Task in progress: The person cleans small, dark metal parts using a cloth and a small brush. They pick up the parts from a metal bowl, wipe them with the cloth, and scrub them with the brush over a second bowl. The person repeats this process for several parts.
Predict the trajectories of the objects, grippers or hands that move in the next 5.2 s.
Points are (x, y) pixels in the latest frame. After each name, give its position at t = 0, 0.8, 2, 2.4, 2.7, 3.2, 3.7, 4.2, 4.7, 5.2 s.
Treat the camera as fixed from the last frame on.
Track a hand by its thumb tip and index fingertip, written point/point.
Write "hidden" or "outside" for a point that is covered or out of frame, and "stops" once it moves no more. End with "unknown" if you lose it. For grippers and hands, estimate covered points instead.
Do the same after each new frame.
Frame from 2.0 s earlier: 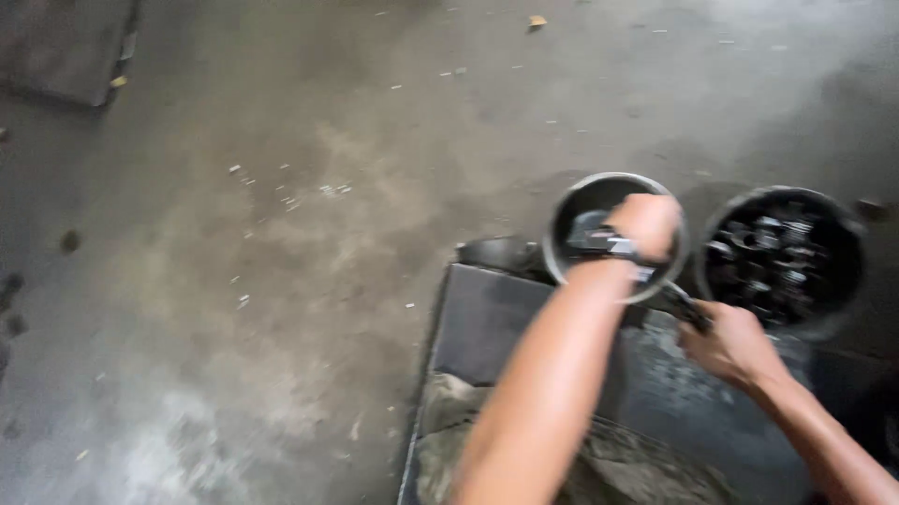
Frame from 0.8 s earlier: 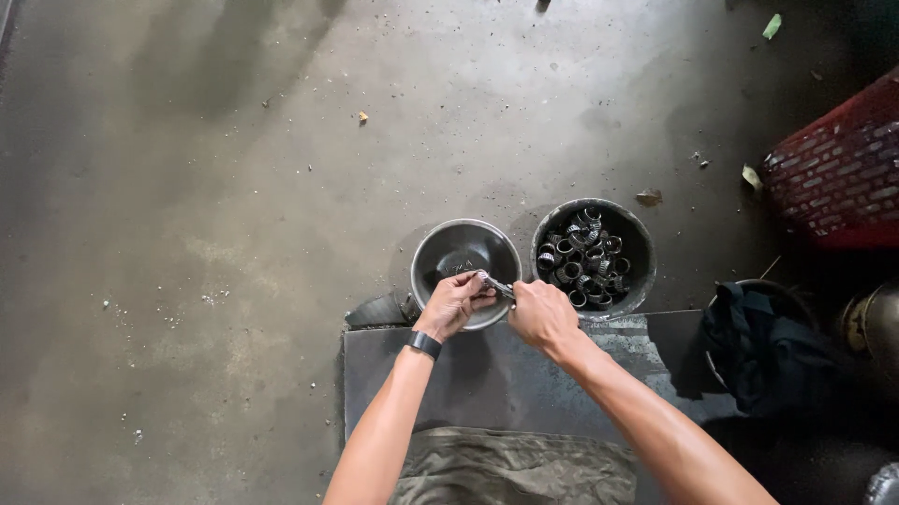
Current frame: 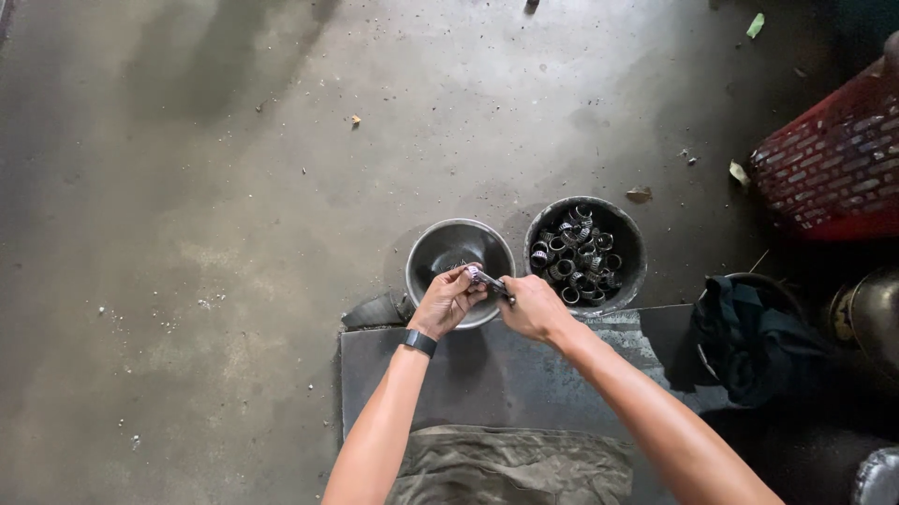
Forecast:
metal pliers: (494, 285) (492, 283) (493, 282) (497, 284) (500, 275) (519, 259) (536, 247) (569, 239) (516, 257) (477, 288)
small metal ring part: (472, 274) (469, 272) (472, 272) (473, 271) (473, 266) (452, 264) (436, 277) hidden hidden hidden
left hand: (466, 271)/(478, 268) (466, 272)/(476, 268) (467, 271)/(478, 267) (466, 269)/(478, 265) (466, 267)/(477, 262) (446, 263)/(448, 257) (436, 282)/(429, 278) (529, 291)/(530, 288) (457, 273)/(451, 260) (456, 283)/(457, 266)
right hand: (501, 300)/(505, 295) (505, 298)/(510, 293) (505, 299)/(508, 294) (505, 298)/(506, 295) (514, 290)/(517, 280) (524, 273)/(530, 270) (537, 263)/(542, 262) (561, 244)/(563, 251) (517, 272)/(513, 266) (480, 303)/(489, 298)

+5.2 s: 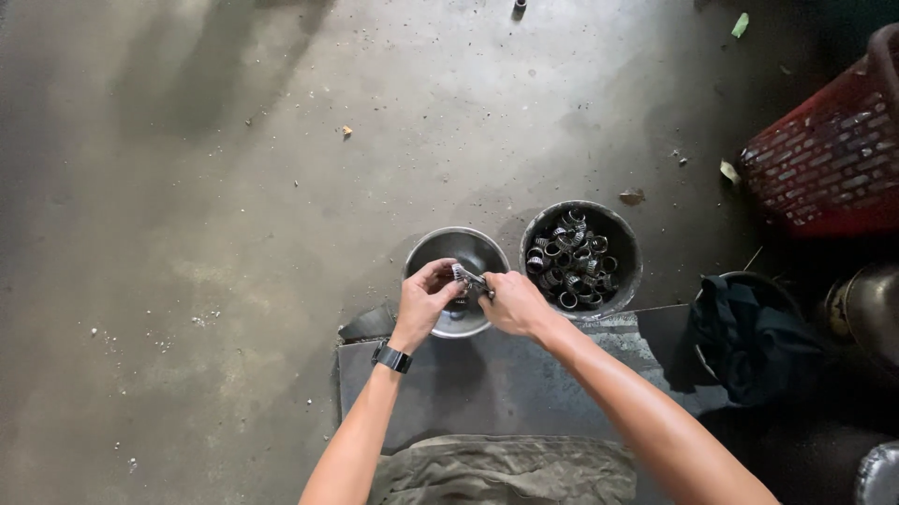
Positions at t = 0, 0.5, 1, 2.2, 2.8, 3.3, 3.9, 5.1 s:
metal pliers: (478, 283) (484, 285) (485, 288) (476, 281) (504, 316) (508, 383) (512, 458) (474, 276)
left hand: (457, 280)/(457, 262) (448, 271)/(464, 269) (454, 274)/(466, 271) (449, 267)/(460, 266) (455, 264)/(464, 262) (456, 262)/(464, 259) (455, 266)/(464, 265) (447, 261)/(462, 257)
right hand: (481, 298)/(490, 293) (486, 299)/(491, 295) (490, 301)/(493, 296) (494, 296)/(498, 291) (526, 334)/(527, 327) outside (537, 477)/(539, 474) (479, 290)/(486, 285)

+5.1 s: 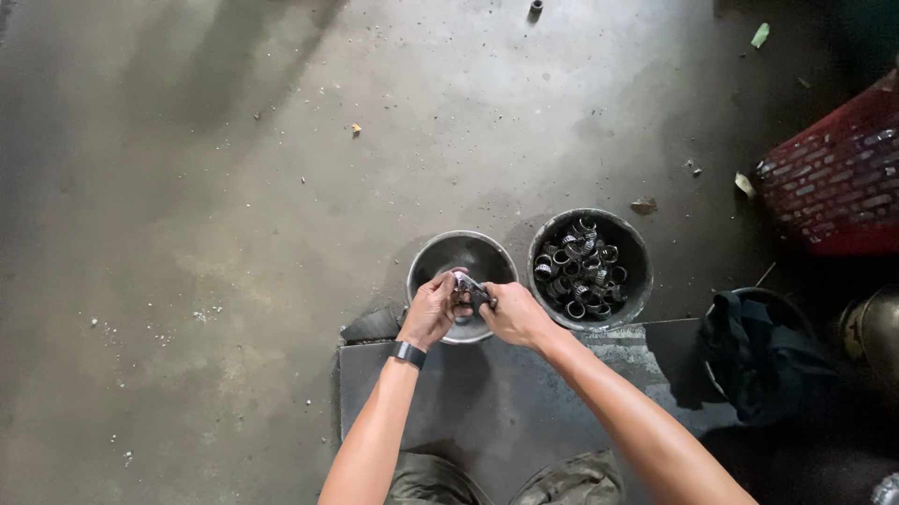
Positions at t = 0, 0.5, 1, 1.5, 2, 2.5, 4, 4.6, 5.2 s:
right hand: (482, 307)/(488, 301) (484, 308)/(490, 300) (494, 307)/(501, 303) (491, 307)/(500, 302) (495, 306)/(503, 299) (497, 306)/(502, 301) (495, 302)/(503, 296) (496, 301)/(499, 297) (505, 302)/(510, 297)

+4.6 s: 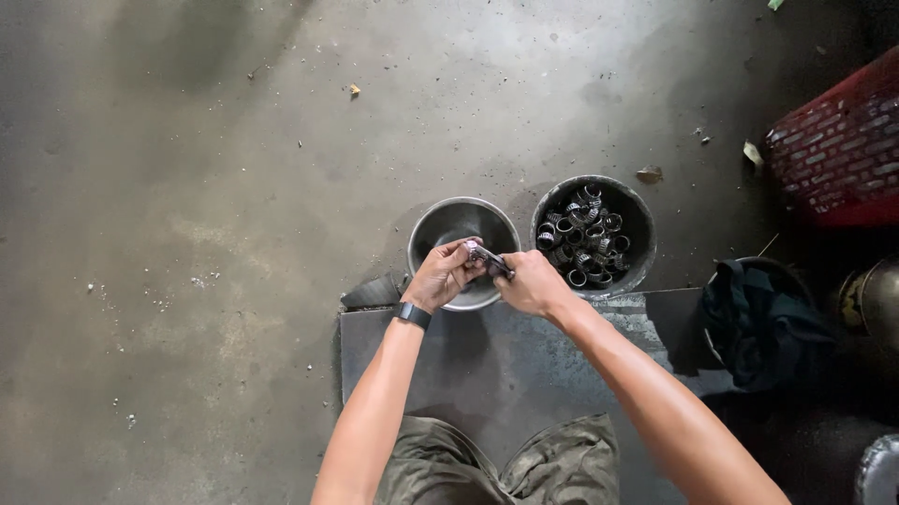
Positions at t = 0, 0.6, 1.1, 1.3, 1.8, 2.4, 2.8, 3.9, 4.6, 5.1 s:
metal pliers: (494, 261) (493, 262) (491, 263) (491, 262) (491, 262) (488, 258) (488, 258) (527, 221) (570, 191) (522, 257)
small metal ring part: (472, 248) (471, 249) (469, 248) (467, 249) (465, 248) (466, 246) (465, 244) (445, 256) hidden hidden
left hand: (465, 246)/(478, 242) (465, 247)/(476, 247) (464, 246)/(474, 245) (461, 248)/(474, 244) (460, 247)/(472, 242) (460, 242)/(471, 242) (459, 242)/(470, 241) (447, 255)/(448, 250) (514, 262)/(514, 259) (461, 250)/(468, 237)
right hand: (500, 278)/(503, 274) (508, 279)/(513, 274) (506, 279)/(511, 271) (499, 280)/(501, 274) (498, 278)/(501, 271) (505, 277)/(510, 269) (503, 275)/(509, 269) (533, 237)/(538, 235) (571, 207)/(578, 208) (518, 269)/(517, 264)

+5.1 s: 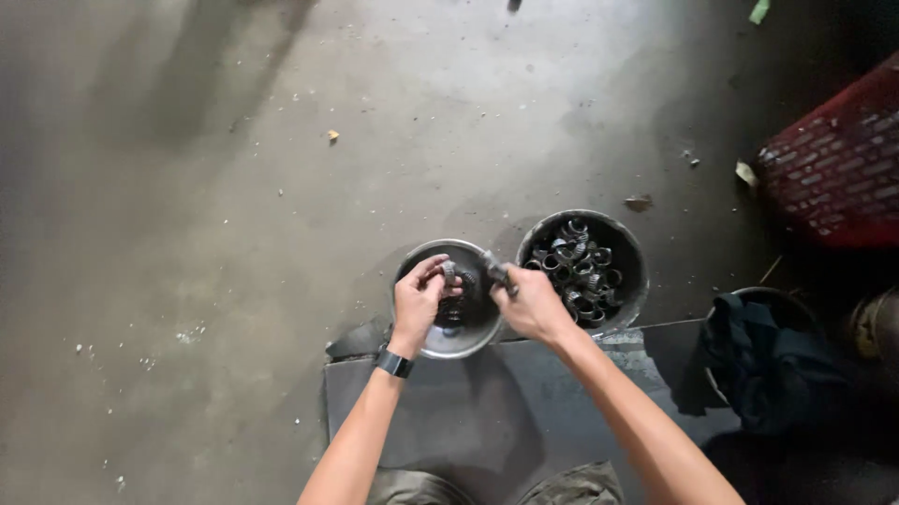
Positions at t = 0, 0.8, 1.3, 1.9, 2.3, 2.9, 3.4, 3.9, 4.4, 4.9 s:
metal pliers: (500, 275) (479, 291) stops
left hand: (443, 272)/(449, 259) (445, 275)/(462, 271) stops
right hand: (497, 287)/(496, 282) (482, 307)/(487, 296) (491, 305)/(496, 298) (495, 306)/(500, 302) (490, 307)/(495, 302) (488, 307)/(493, 300) stops

